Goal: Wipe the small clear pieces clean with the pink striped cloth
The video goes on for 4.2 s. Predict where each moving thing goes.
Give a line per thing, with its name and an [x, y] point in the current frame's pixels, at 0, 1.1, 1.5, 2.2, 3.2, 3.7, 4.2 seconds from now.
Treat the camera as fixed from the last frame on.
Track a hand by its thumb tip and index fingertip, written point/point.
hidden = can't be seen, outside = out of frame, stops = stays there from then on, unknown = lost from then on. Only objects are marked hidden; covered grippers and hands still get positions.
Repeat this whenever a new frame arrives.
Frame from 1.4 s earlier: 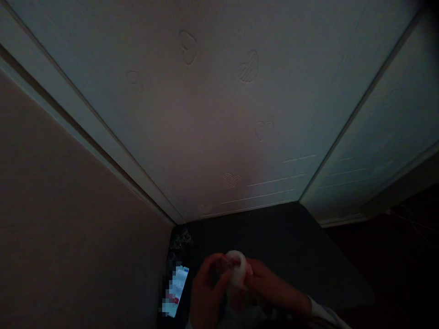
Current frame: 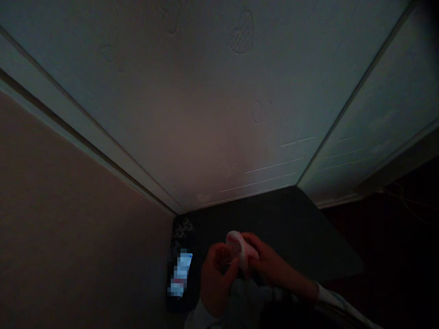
pink striped cloth: [241, 250] [252, 254] [251, 253] stops
small clear piece: [228, 258] [241, 252] [240, 250] [235, 251] stops
left hand: [237, 258]/[230, 250] [244, 259]/[240, 246] [244, 257]/[241, 245] [240, 256]/[235, 245] [239, 256]/[232, 239] [244, 254]/[236, 239] [242, 252]/[236, 242]
right hand: [245, 260]/[235, 243] [250, 262]/[242, 259] [249, 260]/[239, 255] [246, 250]/[242, 249] [249, 254]/[248, 251] [251, 246]/[251, 244] [249, 250]/[248, 245]

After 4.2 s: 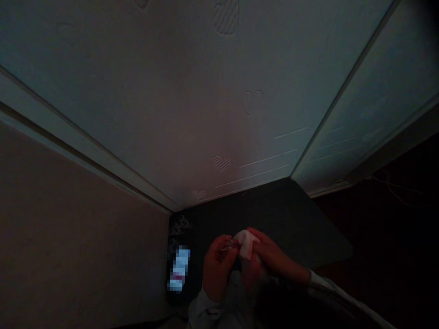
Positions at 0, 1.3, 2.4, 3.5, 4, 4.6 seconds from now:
pink striped cloth: [248, 246] [248, 245] [241, 246] [248, 246] [251, 246] [243, 253]
small clear piece: [230, 246] [233, 254] [229, 248] [234, 256] [235, 252] [230, 251]
left hand: [236, 248]/[231, 239] [236, 257]/[232, 246] [227, 237]/[229, 259] [244, 264]/[241, 257] [241, 257]/[237, 245] [230, 251]/[232, 241]
right hand: [244, 245]/[243, 241] [245, 236]/[241, 240] [239, 254]/[237, 250] [244, 242]/[240, 247] [247, 243]/[244, 246] [239, 258]/[232, 257]

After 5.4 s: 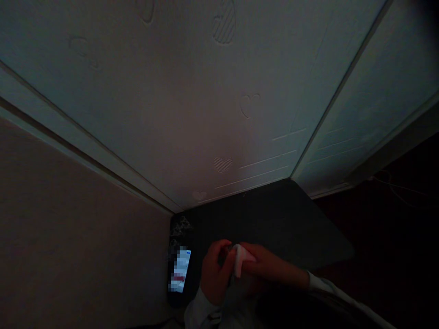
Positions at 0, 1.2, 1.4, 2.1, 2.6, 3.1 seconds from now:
pink striped cloth: [241, 258] [241, 253] [240, 251] [241, 251] [247, 250] [252, 266]
small clear piece: [229, 249] [231, 253] [230, 251] [231, 254] [233, 256] [233, 262]
left hand: [231, 249]/[231, 245] [227, 245]/[228, 249] [226, 244]/[228, 250] [227, 246]/[227, 250] [235, 260]/[232, 255] [237, 268]/[234, 260]
right hand: [240, 267]/[236, 263] [239, 260]/[234, 256] [240, 259]/[234, 255] [239, 258]/[233, 254] [250, 253]/[243, 248] [255, 276]/[247, 266]

